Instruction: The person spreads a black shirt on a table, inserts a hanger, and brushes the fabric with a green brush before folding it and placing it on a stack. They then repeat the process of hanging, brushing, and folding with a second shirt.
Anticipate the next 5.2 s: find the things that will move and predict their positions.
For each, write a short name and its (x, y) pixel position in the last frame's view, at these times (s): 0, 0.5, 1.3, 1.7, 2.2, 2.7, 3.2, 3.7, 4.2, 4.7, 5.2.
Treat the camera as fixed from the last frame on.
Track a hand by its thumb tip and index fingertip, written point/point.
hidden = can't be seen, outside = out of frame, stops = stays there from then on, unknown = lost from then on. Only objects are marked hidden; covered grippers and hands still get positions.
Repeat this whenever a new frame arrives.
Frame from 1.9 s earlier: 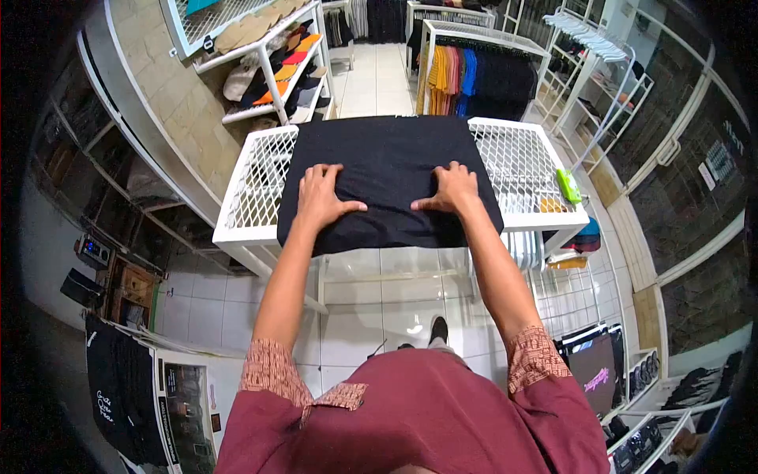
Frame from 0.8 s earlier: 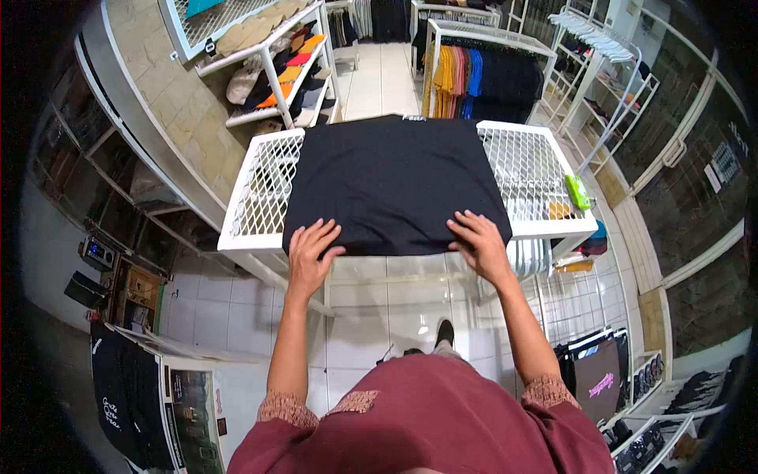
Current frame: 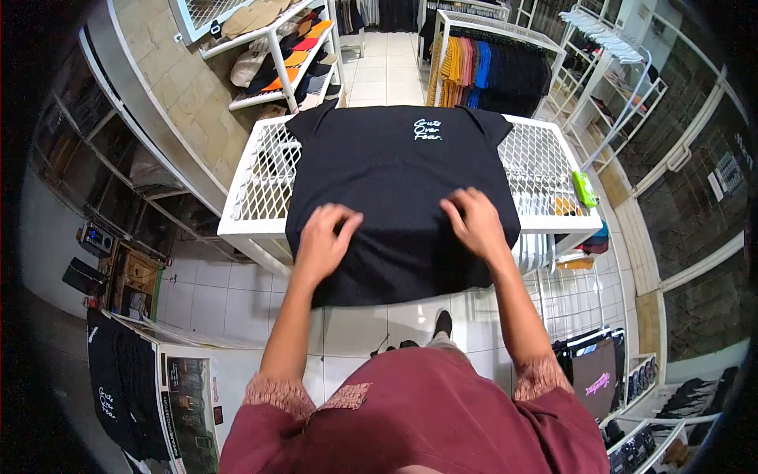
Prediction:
black printed T-shirt: (400, 190) (398, 173) (400, 156) (395, 161) (387, 174) (393, 163) (391, 173) (384, 139) (340, 138) (289, 193) (279, 219)
white hanger with red label: hidden hidden hidden hidden hidden hidden (393, 112) (391, 54) (326, 29) (252, 82) (246, 111)
left hand: (356, 220)/(350, 219) (372, 196)/(347, 162) (372, 212)/(358, 166) (343, 230)/(345, 230) (347, 251)/(342, 246) (376, 167)/(363, 148) (381, 166)/(362, 143) (378, 163)/(360, 143) (304, 62)/(297, 52) (236, 114)/(224, 119) (239, 150)/(230, 147)
right hand: (445, 203)/(455, 205) (441, 184)/(458, 169) (435, 200)/(452, 162) (448, 237)/(445, 220) (438, 228)/(445, 224) (440, 163)/(452, 143) (396, 103)/(402, 111) (396, 11)/(392, 19) outside (253, 123)/(274, 110) (259, 129)/(256, 127)

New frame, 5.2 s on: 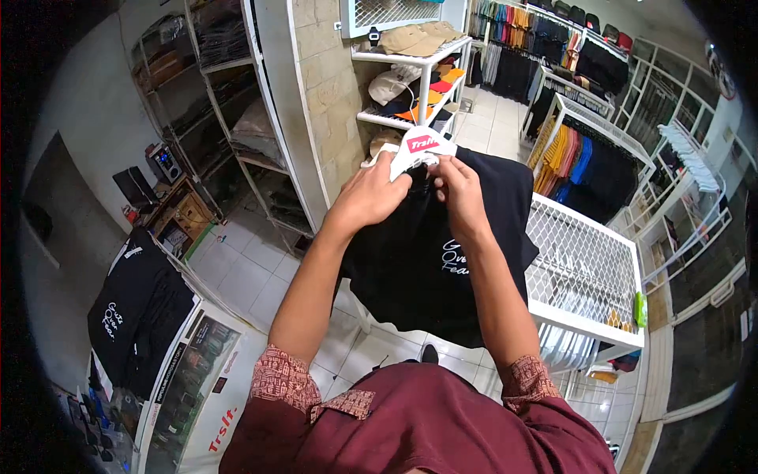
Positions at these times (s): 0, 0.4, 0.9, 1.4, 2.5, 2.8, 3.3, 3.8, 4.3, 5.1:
black printed T-shirt: (415, 255) (426, 268) (457, 292) (463, 309) (434, 333) (428, 334) (407, 329) (399, 349) (511, 322) (596, 329)
white hanger with red label: (422, 143) (440, 160) (460, 193) (462, 218) (428, 250) (413, 245) (390, 240) (377, 274) (538, 250) (593, 281)
green brush: (640, 309) (640, 309) (640, 309) (640, 309) (640, 309) (640, 309) (640, 309) (640, 309) (640, 309) (639, 294)
left hand: (401, 176)/(387, 166) (415, 201)/(414, 182) (439, 238)/(433, 218) (452, 269)/(441, 246) (388, 297)/(382, 284) (376, 293)/(367, 281) (347, 289)/(346, 271) (333, 311)/(333, 283) (556, 261)/(542, 241) (606, 285)/(592, 276)
right hand: (431, 167)/(427, 163) (439, 217)/(444, 217) (466, 222)/(467, 239) (474, 241)/(468, 245) (460, 278)/(457, 272) (461, 273)/(449, 262) (440, 261)/(422, 251) (429, 287)/(432, 264) (562, 284)/(572, 271) (635, 294)/(647, 285)

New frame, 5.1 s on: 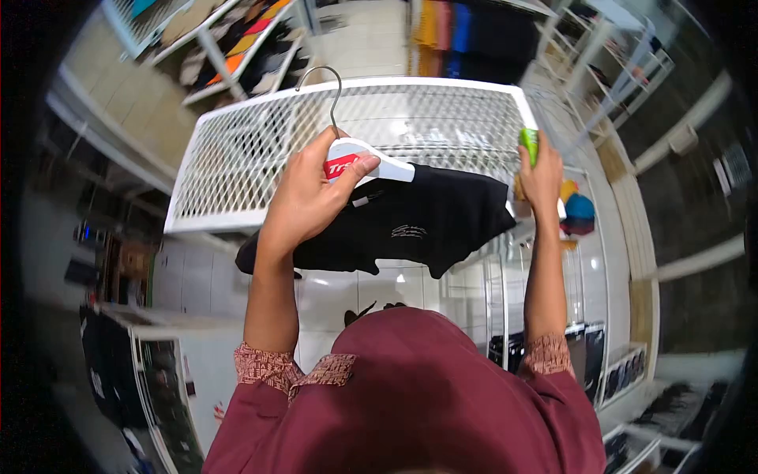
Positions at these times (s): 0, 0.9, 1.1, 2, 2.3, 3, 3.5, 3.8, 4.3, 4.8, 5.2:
black printed T-shirt: (391, 225) (241, 417) (245, 432) (212, 367) (206, 356) (192, 377) (202, 388) (221, 381) (224, 359) (205, 366) (214, 384)
white hanger with red label: (348, 162) (194, 423) (194, 426) (179, 358) (175, 359) (192, 386) (193, 388) (178, 368) (175, 350) (164, 385) (171, 379)
green brush: (529, 146) (203, 293) (190, 350) (192, 301) (214, 256) (199, 268) (223, 252) (220, 318) (222, 348) (193, 257) (185, 362)
left hand: (372, 159)/(352, 155) (186, 413)/(191, 416) (187, 415)/(190, 422) (188, 358)/(174, 342) (181, 373)/(162, 342) (198, 395)/(184, 373) (195, 399)/(185, 374) (183, 377)/(173, 366) (178, 341)/(166, 341) (154, 383)/(169, 380) (167, 375)/(175, 373)
right hand: (521, 148)/(539, 131) (203, 315)/(186, 281) (198, 362)/(171, 341) (201, 317)/(176, 284) (212, 271)/(202, 233) (202, 281)/(187, 250) (225, 263)/(211, 238) (232, 346)/(201, 311) (229, 372)/(204, 335) (191, 272)/(186, 236) (201, 376)/(166, 344)

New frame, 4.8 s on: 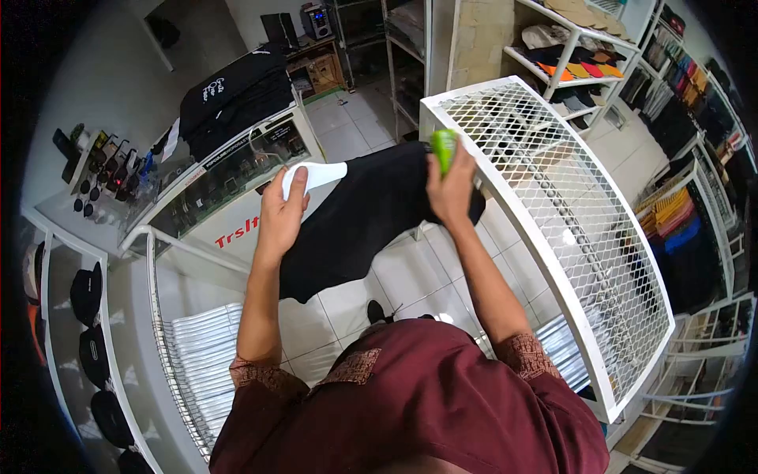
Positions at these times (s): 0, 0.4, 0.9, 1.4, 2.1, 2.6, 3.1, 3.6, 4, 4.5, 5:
black printed T-shirt: (361, 219) (358, 235) (365, 251) (339, 262) (384, 266) (412, 309) (441, 313) (469, 312) (542, 322) (586, 367) (486, 281)
white hanger with red label: (303, 178) (321, 186) (332, 217) (345, 234) (352, 240) (343, 186) (367, 192) (391, 194) (465, 220) (561, 310) (461, 238)
green brush: (444, 152) (358, 196) (404, 180) (397, 180) (515, 170) (549, 204) (563, 222) (575, 233) (603, 276) (633, 355) (632, 362)
left hand: (302, 167)/(310, 180) (327, 181)/(328, 186) (339, 216)/(351, 189) (338, 231)/(365, 218) (341, 240)/(366, 229) (337, 172)/(350, 187) (364, 177)/(375, 196) (396, 181)/(400, 197) (479, 214)/(471, 227) (579, 323)/(565, 317) (473, 242)/(463, 246)
right hand: (431, 157)/(460, 136) (351, 221)/(376, 171) (396, 202)/(422, 149) (396, 205)/(399, 157) (504, 182)/(523, 156) (536, 210)/(569, 199) (548, 222)/(584, 217) (557, 230)/(590, 222) (594, 278)/(617, 271) (625, 359)/(640, 360) (531, 274)/(548, 267)

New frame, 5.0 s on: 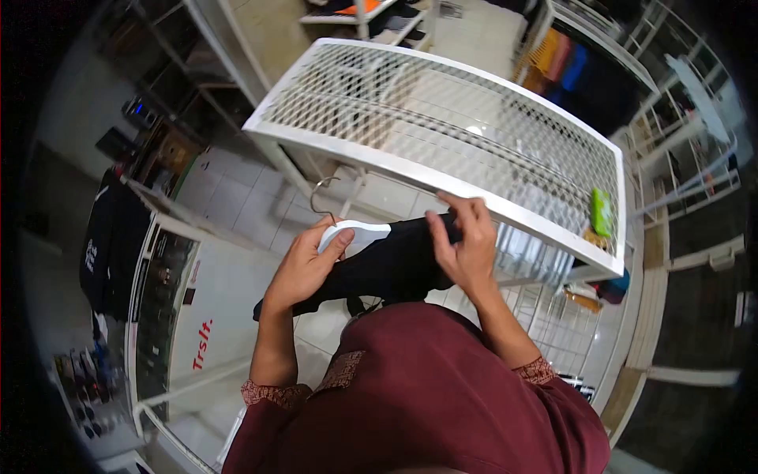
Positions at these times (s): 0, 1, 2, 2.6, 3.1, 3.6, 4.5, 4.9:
black printed T-shirt: (379, 267) (336, 195) (331, 179) (322, 189) stops
white hanger with red label: (343, 232) (320, 151) (320, 151) hidden hidden hidden hidden hidden
black printed T-shirt with white tag: (97, 239) (97, 239) (97, 239) (97, 239) (95, 248) (94, 246) (107, 248) (115, 257)
left hand: (351, 232)/(349, 238) (305, 203)/(307, 200) (291, 206)/(292, 197) (121, 259)/(118, 254) (101, 291)/(91, 286) (92, 303)/(87, 293) (95, 300)/(96, 315) (100, 318)/(102, 314)
right hand: (431, 216)/(443, 197) (307, 206)/(314, 204) (297, 199)/(313, 190) (147, 232)/(143, 226) (109, 228)/(103, 226) (113, 204)/(104, 210) (107, 205)/(121, 174) (120, 211)/(133, 196)

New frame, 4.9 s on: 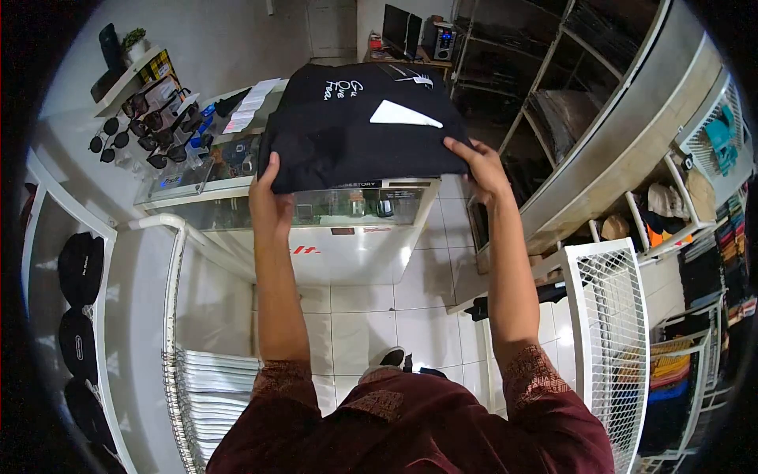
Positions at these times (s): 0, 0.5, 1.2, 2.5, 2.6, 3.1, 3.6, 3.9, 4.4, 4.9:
black printed T-shirt with white tag: (370, 142) (511, 237) (606, 440) (612, 441) (611, 439) (617, 411) (615, 405) (618, 395) (612, 392) (608, 400)
left hand: (278, 154)/(279, 147) (443, 171)/(459, 160) (657, 390)/(653, 394) (596, 425)/(604, 411) (594, 420)/(603, 407) (596, 401)/(606, 364) (602, 375)/(622, 350) (625, 345)/(633, 321) (590, 382)/(602, 363) (598, 367)/(596, 358)
right hand: (446, 142)/(457, 144) (549, 310)/(556, 280) (575, 466)/(586, 469) outside outside (616, 449)/(621, 449) (604, 456)/(612, 455) (597, 438)/(600, 437) (600, 444)/(607, 445) (586, 445)/(604, 447)

